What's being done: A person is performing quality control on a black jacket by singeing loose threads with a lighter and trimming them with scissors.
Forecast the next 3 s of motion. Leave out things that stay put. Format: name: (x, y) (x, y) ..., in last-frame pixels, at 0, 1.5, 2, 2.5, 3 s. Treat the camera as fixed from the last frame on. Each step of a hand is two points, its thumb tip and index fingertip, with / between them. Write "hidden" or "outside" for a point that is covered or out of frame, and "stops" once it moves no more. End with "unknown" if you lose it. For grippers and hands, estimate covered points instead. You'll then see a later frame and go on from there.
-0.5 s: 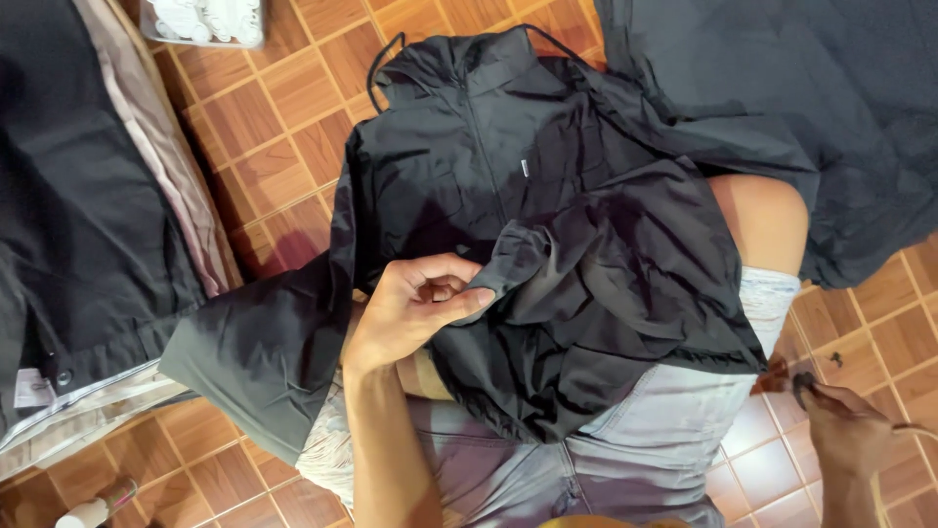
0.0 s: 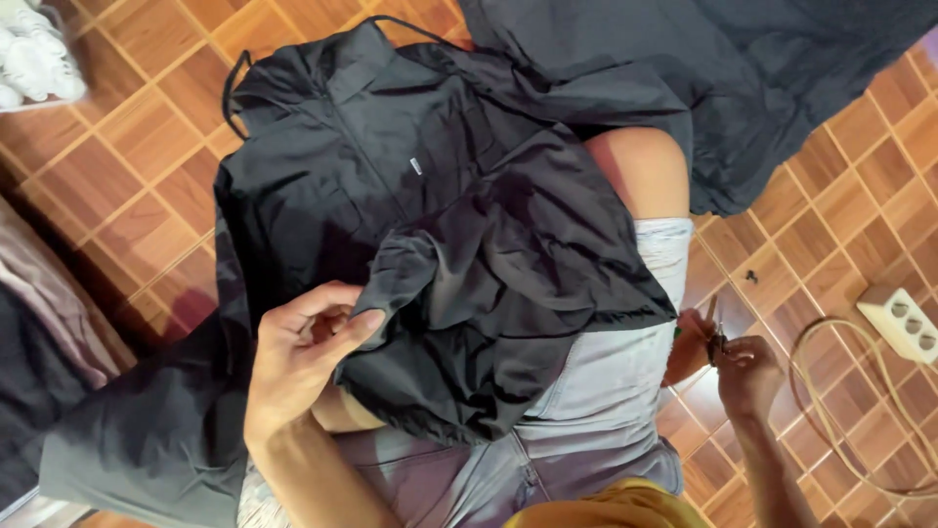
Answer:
black hooded jacket: (418, 249) (381, 263) (354, 253) stops
black-handled scissors: (715, 337) (670, 352) stops
blue lighter: hidden (492, 318) (470, 327) (464, 330) (456, 372)
left hand: (375, 325)/(376, 304) (410, 333)/(403, 324) (406, 331)/(401, 318) stops
right hand: (717, 354)/(724, 355) (483, 334)/(488, 296) (475, 301)/(456, 326) (467, 296)/(444, 325) (432, 367)/(422, 311)

